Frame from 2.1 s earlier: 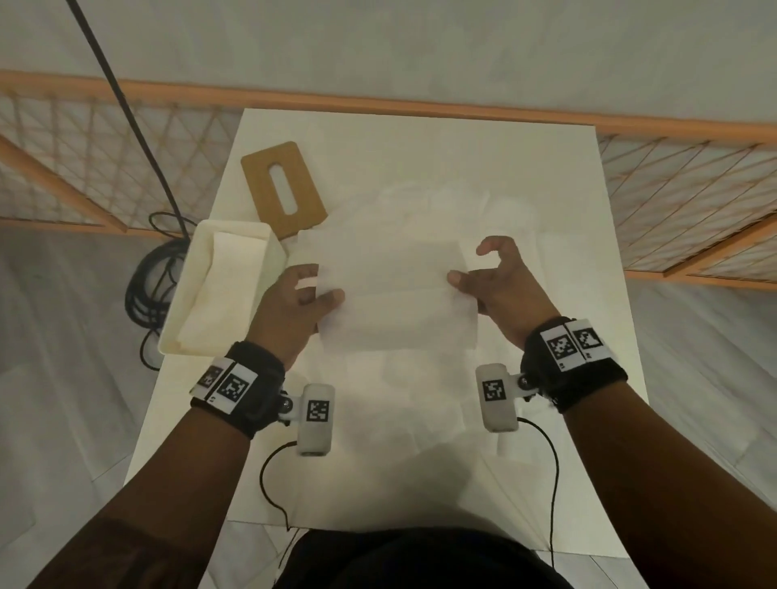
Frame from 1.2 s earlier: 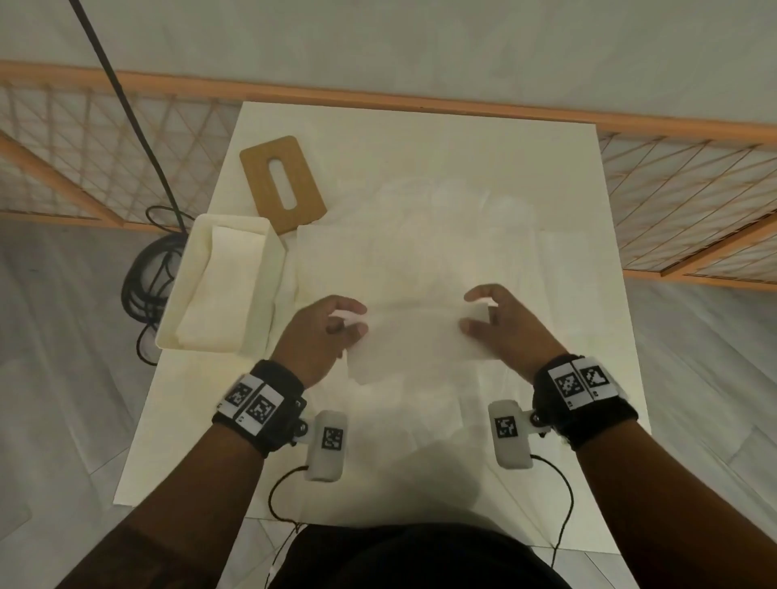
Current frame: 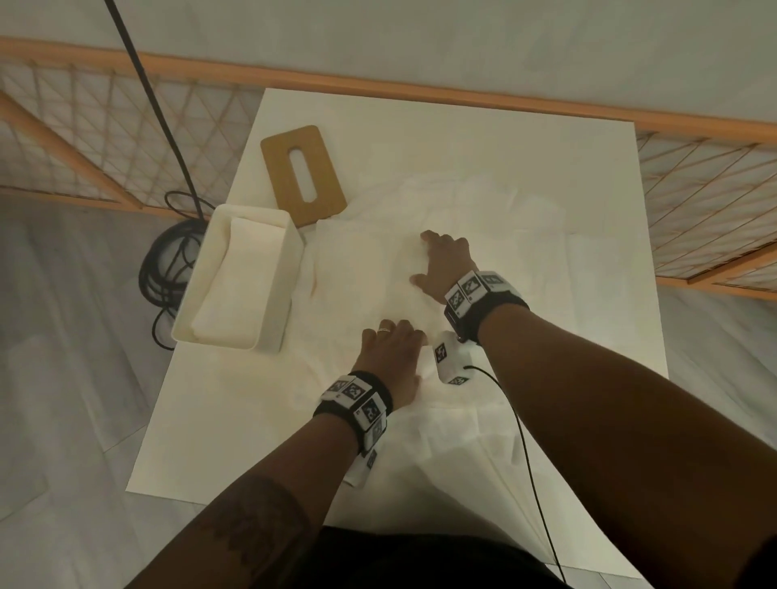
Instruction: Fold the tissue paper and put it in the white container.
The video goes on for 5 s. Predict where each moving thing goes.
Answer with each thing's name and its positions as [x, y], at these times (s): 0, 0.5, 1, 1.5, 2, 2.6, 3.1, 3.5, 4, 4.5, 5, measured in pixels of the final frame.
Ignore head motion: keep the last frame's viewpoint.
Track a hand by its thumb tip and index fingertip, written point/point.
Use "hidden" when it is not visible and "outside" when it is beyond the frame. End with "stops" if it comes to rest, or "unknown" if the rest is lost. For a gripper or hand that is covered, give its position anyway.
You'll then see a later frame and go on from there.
white tissue sheet: [382, 274] [389, 255] [464, 287] [470, 310] [457, 362] [437, 390] [455, 376] stops
white tissue sheet: hidden hidden hidden hidden hidden hidden [392, 275] [392, 275] [458, 284] [489, 279] [511, 256]
left hand: [417, 375]/[422, 340] [419, 372]/[422, 341] [357, 236]/[427, 255] [395, 291]/[414, 281] [384, 321]/[404, 328] [387, 371]/[397, 369] [419, 370]/[419, 337] [420, 368]/[423, 347] [424, 367]/[424, 347] [444, 295]/[422, 287] [456, 242]/[447, 263]
right hand: [412, 274]/[426, 234] [441, 234]/[448, 231] [501, 297]/[485, 260] [511, 307]/[499, 292] [527, 310]/[487, 315] [491, 368]/[476, 365] [437, 314]/[434, 288] [403, 301]/[409, 293] [512, 279]/[502, 278] [532, 278]/[530, 266] [539, 221]/[537, 212]

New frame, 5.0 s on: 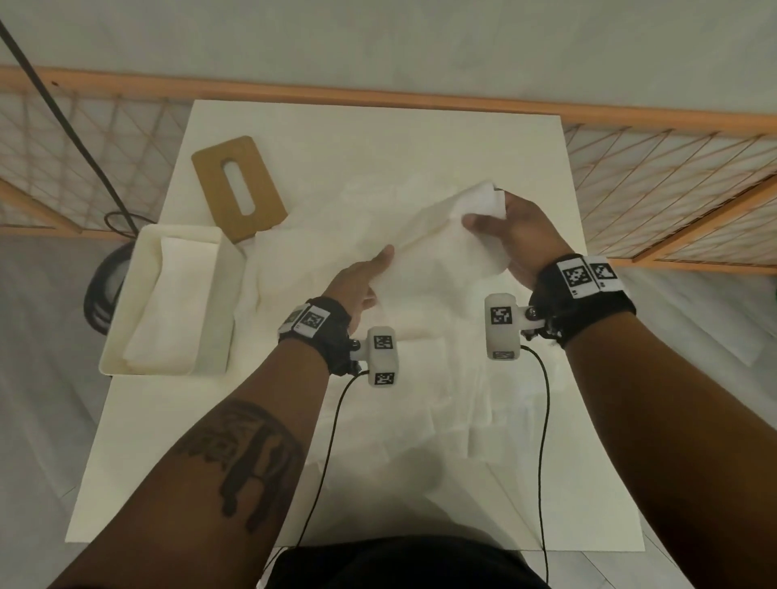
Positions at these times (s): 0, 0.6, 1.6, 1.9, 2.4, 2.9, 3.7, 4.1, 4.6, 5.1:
white tissue sheet: [443, 255] [384, 264] [377, 238] [371, 235] [384, 276] [382, 346] [388, 372] [386, 375] [386, 375] hidden
white tissue sheet: hidden hidden hidden hidden hidden hidden [383, 284] [383, 285] [383, 290] [386, 323]
left hand: [392, 245]/[389, 266] [340, 241]/[323, 235] [320, 184]/[330, 179] [320, 202]/[325, 182] [312, 264]/[338, 257] [338, 328]/[339, 315] [351, 367]/[351, 342] [359, 366]/[357, 343] [302, 281]/[335, 307] [344, 323]/[353, 310]
right hand: [466, 219]/[465, 210] [430, 243]/[434, 241] [432, 191]/[437, 190] [439, 207]/[441, 202] [469, 251]/[437, 246] [433, 327]/[433, 301] [433, 325]/[445, 312] [423, 285]/[442, 288] [427, 300]/[419, 291] [435, 320]/[423, 308]

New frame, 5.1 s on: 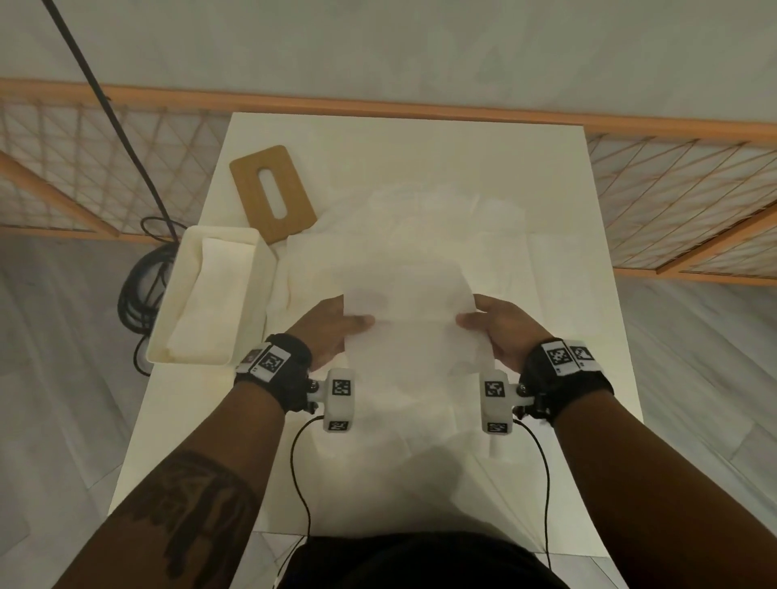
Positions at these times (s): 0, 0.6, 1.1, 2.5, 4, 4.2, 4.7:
white tissue sheet: [413, 322] [423, 380] [419, 369] [421, 383] [421, 383] [421, 383] hidden
white tissue sheet: hidden hidden [400, 282] [419, 299] [422, 329] [415, 328] [416, 385]
left hand: [372, 320]/[380, 309] [363, 358]/[384, 364] [378, 362]/[382, 337] [401, 271]/[401, 286] [341, 331]/[370, 326] [360, 318]/[376, 320] [373, 383]/[374, 375]
right hand: [459, 320]/[448, 309] [463, 356]/[459, 357] [460, 358]/[461, 322] [471, 292]/[465, 289] [486, 294]/[457, 296] [456, 310]/[448, 296] [463, 368]/[456, 363]

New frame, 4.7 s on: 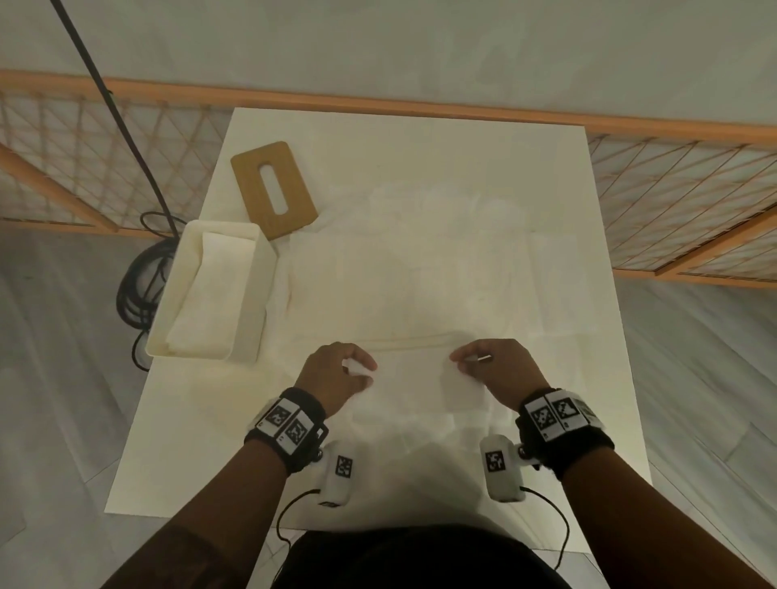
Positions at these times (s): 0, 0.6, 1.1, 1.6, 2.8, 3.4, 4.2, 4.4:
white tissue sheet: hidden [390, 279] [386, 282] [463, 272] [411, 329] [409, 379] [389, 369] [389, 369]
white tissue sheet: hidden hidden hidden hidden hidden [378, 283] [364, 284] [358, 276]
left hand: [372, 379]/[373, 371] [388, 366]/[395, 327] [397, 363]/[399, 337] [418, 275]/[421, 313] [355, 307]/[369, 300] [359, 367]/[372, 369] [374, 365]/[384, 337] [376, 362]/[384, 334]
right hand: [462, 365]/[455, 361] [436, 305]/[445, 279] [428, 288]/[437, 284] [490, 250]/[477, 238] [461, 309]/[448, 301] [470, 375]/[455, 367] [379, 299]/[413, 283] [386, 292]/[404, 289]

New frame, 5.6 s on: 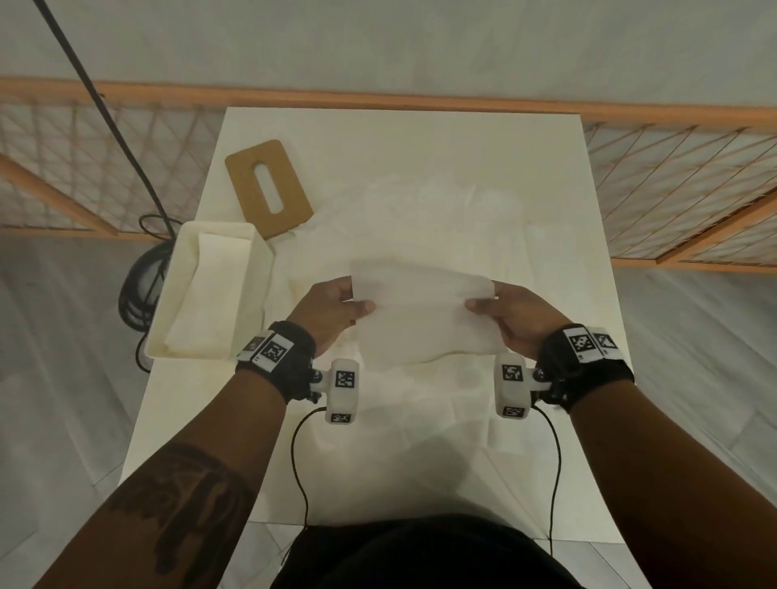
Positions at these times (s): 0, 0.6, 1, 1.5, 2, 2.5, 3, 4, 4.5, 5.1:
white tissue sheet: [425, 313] [423, 330] [416, 377] [424, 365] hidden hidden hidden hidden hidden hidden
stack of folded white tissues: hidden hidden hidden hidden [434, 361] [412, 321] [393, 301] [368, 312] [184, 276] [201, 275]
left hand: [373, 307]/[381, 287] [347, 324]/[380, 321] [370, 371]/[368, 353] [414, 360]/[413, 323] [417, 349]/[423, 338] [393, 312]/[401, 304] [383, 289]/[376, 300] [362, 315]/[335, 266] [170, 324]/[184, 295] [229, 332]/[220, 291]
right hand: [467, 307]/[457, 297] [492, 309]/[463, 307] [464, 363]/[456, 359] [458, 354]/[451, 347] [504, 344]/[514, 342] [511, 314]/[469, 327] [420, 315]/[427, 313] [398, 316]/[412, 282] [206, 300]/[202, 277] [217, 315]/[222, 267]

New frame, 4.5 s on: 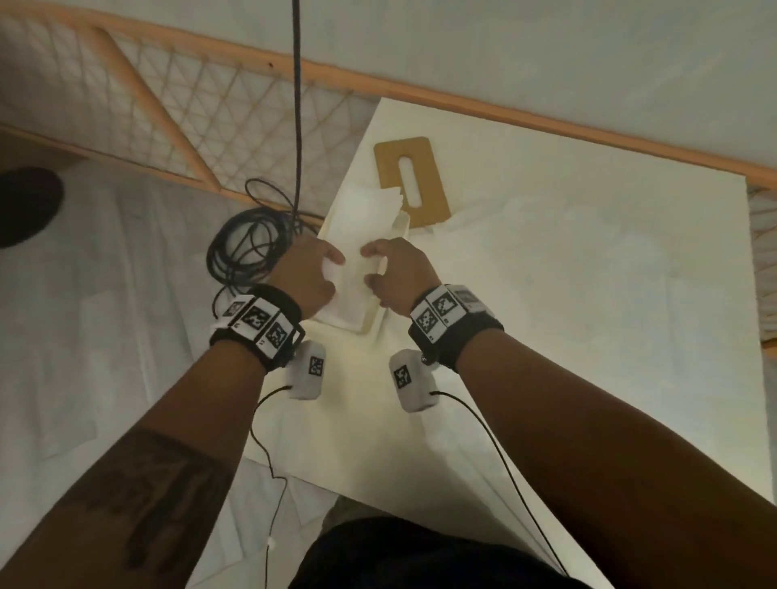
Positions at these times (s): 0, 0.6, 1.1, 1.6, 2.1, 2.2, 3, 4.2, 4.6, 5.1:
stack of folded white tissues: [357, 249] [360, 251] [364, 246] [374, 262] stops
white tissue sheet: hidden hidden hidden [533, 298] [567, 276] [585, 263] [552, 278] [561, 364] [553, 388] [517, 392]
left hand: [325, 290]/[342, 265] [369, 311]/[363, 269] [365, 305]/[363, 263] [510, 300]/[490, 262] [534, 270]/[514, 263] [550, 257]/[524, 256] [537, 196]/[524, 197] [480, 335]/[501, 336] [493, 369]/[496, 361] [493, 385]/[506, 374]
right hand: [367, 276]/[364, 253] [359, 291]/[369, 247] [365, 276]/[366, 235] [564, 335]/[599, 304] [612, 303]/[614, 300] [630, 290]/[635, 292] [625, 255]/[614, 239] [619, 376]/[605, 369] [610, 352]/[609, 359] [509, 338]/[512, 328]

